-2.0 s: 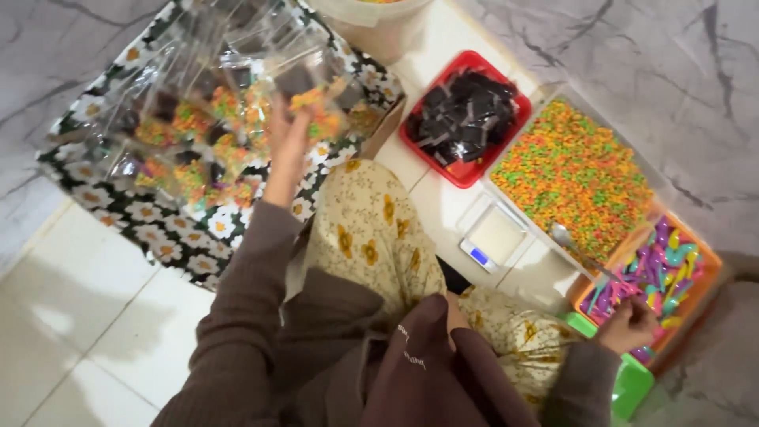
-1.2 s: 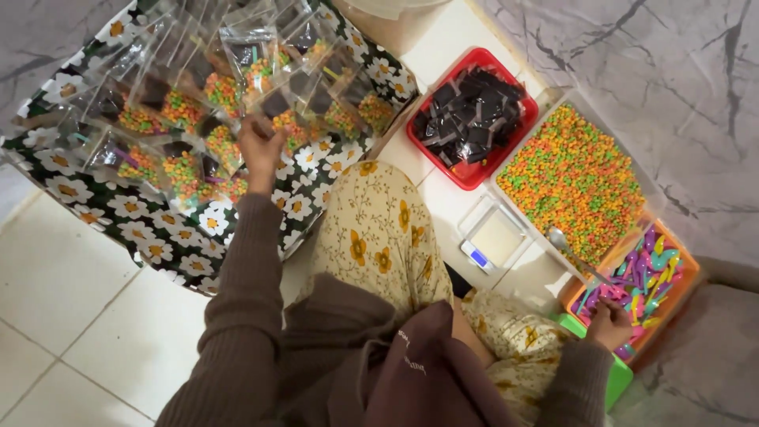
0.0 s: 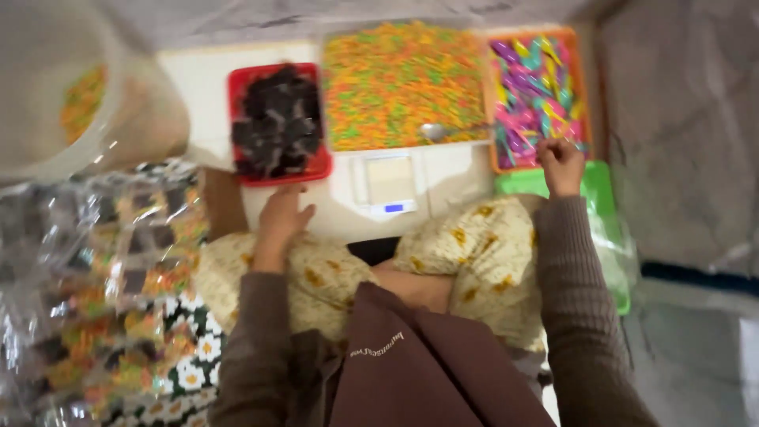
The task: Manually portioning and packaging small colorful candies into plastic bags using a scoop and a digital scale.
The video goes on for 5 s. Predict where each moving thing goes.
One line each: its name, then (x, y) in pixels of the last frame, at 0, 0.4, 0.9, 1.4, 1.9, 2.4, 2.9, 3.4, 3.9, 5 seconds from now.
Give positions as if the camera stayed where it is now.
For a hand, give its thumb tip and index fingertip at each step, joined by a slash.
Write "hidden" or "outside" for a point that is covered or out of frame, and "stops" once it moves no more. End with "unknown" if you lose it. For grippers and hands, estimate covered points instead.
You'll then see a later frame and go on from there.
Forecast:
clear zip bag with purple spoon: hidden hidden (574, 174) (487, 152) (471, 168) (450, 167) (446, 164) (429, 186) (359, 182) (347, 153)
small purple plastic spoon: hidden hidden hidden hidden hidden hidden (532, 114) (426, 181) (357, 183) (343, 155)
metal spoon: (451, 130) (451, 130) (451, 130) (451, 130) (451, 130) (451, 130) (451, 130) (451, 130) (449, 131) (404, 118)
left hand: (311, 209)/(304, 191) (297, 204)/(287, 189) (308, 189)/(300, 175) (520, 191)/(482, 86) (473, 190)/(486, 129) (464, 192)/(456, 139) (461, 188)/(454, 133) (440, 212)/(433, 159) (381, 201)/(371, 158) (369, 167)/(344, 123)
right hand: (542, 148)/(539, 145) (566, 204)/(586, 182) (603, 166)/(600, 166) (497, 170)/(495, 165) (478, 170)/(473, 166) (518, 142)/(517, 135) (536, 132)/(569, 84) (442, 171)/(441, 165) (469, 134)/(458, 117) (427, 110)/(419, 110)

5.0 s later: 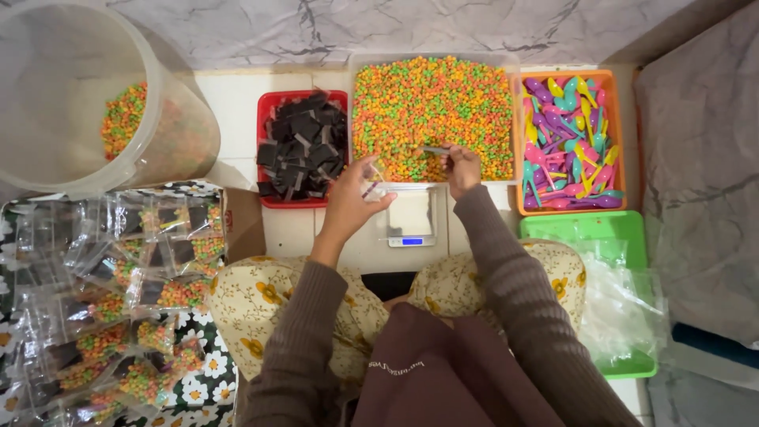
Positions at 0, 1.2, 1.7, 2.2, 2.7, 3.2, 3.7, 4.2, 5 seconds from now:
clear zip bag with purple spoon: (375, 186) (395, 142) (378, 146) (388, 146) (417, 136) (393, 138) (394, 141) (421, 131) (412, 131)
small purple plastic spoon: (371, 189) (391, 144) (374, 144) (384, 143) hidden hidden hidden hidden hidden
metal spoon: (429, 149) (501, 128) (436, 148) (440, 126) (437, 127) (474, 157) (444, 141) (445, 115) (479, 156)
left hand: (396, 201)/(374, 158) (420, 155)/(392, 115) (404, 160)/(376, 120) (408, 161)/(383, 119) (435, 149)/(415, 106) (415, 154)/(389, 108) (415, 158)/(388, 114) (439, 147)/(420, 101) (437, 142)/(418, 107)
right hand: (453, 145)/(445, 144) (540, 119)/(532, 119) (460, 140)/(451, 139) (497, 122)/(485, 119) (461, 124)/(449, 122) (485, 150)/(482, 156) (491, 135)/(481, 133) (476, 101)/(465, 102) (521, 151)/(512, 151)

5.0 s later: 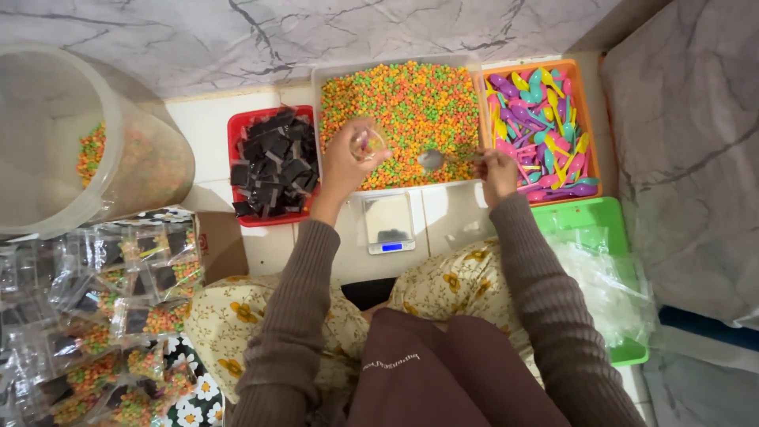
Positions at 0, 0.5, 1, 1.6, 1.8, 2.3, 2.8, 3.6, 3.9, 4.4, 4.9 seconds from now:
clear zip bag with purple spoon: (369, 145) (394, 181) (391, 217) (392, 216) (392, 216) (398, 217) (299, 210) (220, 191) (242, 182) (263, 195) (265, 190)
small dark sachet: hidden hidden hidden hidden hidden hidden hidden hidden (265, 158) (247, 181) (254, 181)
left hand: (392, 154)/(370, 121) (414, 192)/(394, 154) (310, 243)/(293, 212) (302, 222)/(286, 200) (300, 223)/(284, 201) (308, 223)/(292, 199) (325, 228)/(272, 177) (241, 187)/(187, 180) (263, 195)/(208, 175) (294, 208)/(245, 165) (290, 203)/(236, 165)
right hand: (489, 151)/(481, 151) (393, 200)/(393, 188) (421, 221)/(421, 217) (453, 204)/(455, 198) (453, 206)/(454, 199) (428, 213)/(430, 209) (301, 212)/(298, 206) (266, 182)/(276, 186) (264, 146)/(269, 143) (264, 185)/(261, 180) (269, 177)/(269, 174)

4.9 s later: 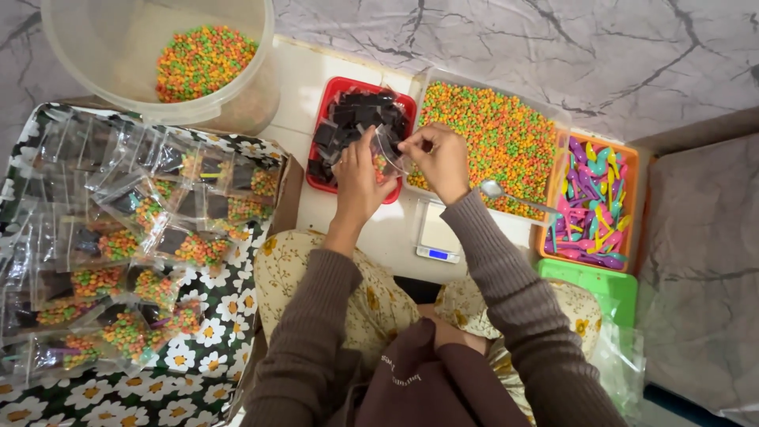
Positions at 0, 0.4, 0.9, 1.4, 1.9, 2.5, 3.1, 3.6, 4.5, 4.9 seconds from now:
clear zip bag with purple spoon: (388, 160) (389, 158) (397, 188) (404, 196) (402, 198) (411, 177) (161, 260) (175, 254) (142, 255) (164, 261)
small dark sachet: (389, 148) (387, 153) (401, 171) (412, 186) (406, 186) (416, 174) (146, 250) (160, 246) (127, 249) hidden
left hand: (395, 181)/(372, 128) (397, 183)/(379, 128) (412, 172)/(407, 154) (414, 181)/(414, 176) (414, 178)/(411, 172) (408, 202)/(400, 174) (169, 263)/(148, 257) (178, 258)/(165, 257) (156, 273)/(121, 276) (177, 214)/(157, 207)
right hand: (403, 150)/(407, 147) (397, 169)/(394, 162) (419, 177)/(419, 164) (425, 188)/(426, 178) (412, 178)/(414, 177) (424, 171)/(426, 163) (570, 227)/(570, 217) (549, 224)/(547, 218) (543, 224)/(540, 220) (548, 222)/(547, 220)

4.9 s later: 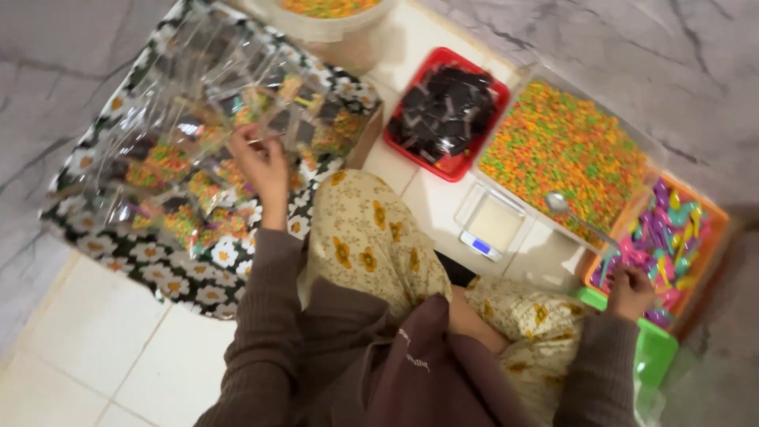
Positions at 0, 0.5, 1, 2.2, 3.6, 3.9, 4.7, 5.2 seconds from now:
clear zip bag with pink spoon: hidden hidden hidden (729, 380) (594, 295) (590, 285) (584, 273) (590, 283)
left hand: (270, 139)/(256, 127) (402, 212)/(401, 194) (401, 200)/(398, 184) (436, 194)/(440, 177) (580, 306)/(631, 274) (582, 309)/(617, 250) (578, 295)/(611, 232) (568, 298)/(608, 237)
right hand: (620, 268)/(621, 266) (620, 310)/(622, 304) (571, 330)/(572, 329) outside (631, 295)/(638, 286) (603, 271)/(609, 266) (621, 275)/(628, 276) (653, 292)/(659, 285)

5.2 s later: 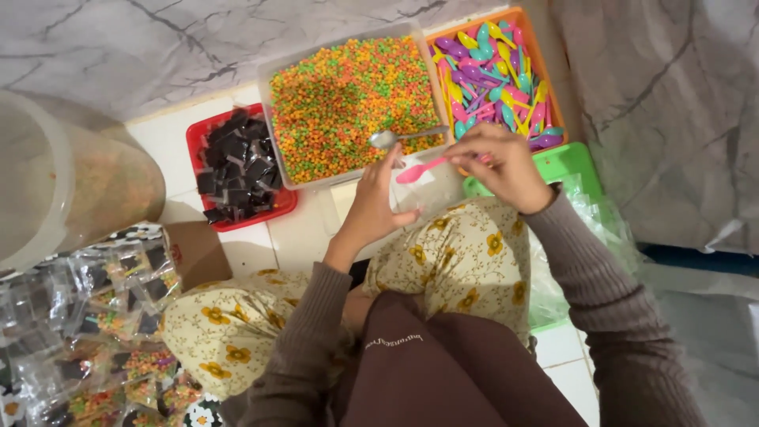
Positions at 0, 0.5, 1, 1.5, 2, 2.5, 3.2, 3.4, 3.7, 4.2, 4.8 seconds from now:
metal spoon: (403, 136) (403, 136) (407, 136) (421, 135) (393, 133) (372, 122) (347, 113) (402, 87) (400, 121) (364, 124) (348, 117)
clear zip bag with pink spoon: (423, 190) (387, 221) (344, 205) (315, 192) (313, 192) (313, 168) (342, 135) (322, 135) (306, 141) (302, 146) (344, 130)
small pink plastic spoon: (423, 168) (381, 221) (343, 208) (315, 195) (313, 194) hidden hidden hidden hidden hidden hidden
left hand: (421, 216)/(398, 144) (402, 235)/(398, 198) (361, 219)/(345, 171) (334, 204)/(308, 161) (333, 201)/(304, 160) (334, 182)/(300, 139) (354, 142)/(325, 99) (335, 147)/(307, 108) (324, 150)/(290, 112) (319, 155)/(286, 118) (358, 142)/(331, 100)
right hand: (454, 160)/(449, 153) (386, 212)/(384, 208) (424, 123)/(412, 118) (457, 122)/(459, 120) (401, 117)/(397, 123) (407, 105)/(396, 108) (353, 104)/(348, 103) (423, 77)/(412, 74) (408, 115)/(399, 116) (399, 108)/(388, 108) (349, 111)/(346, 109)

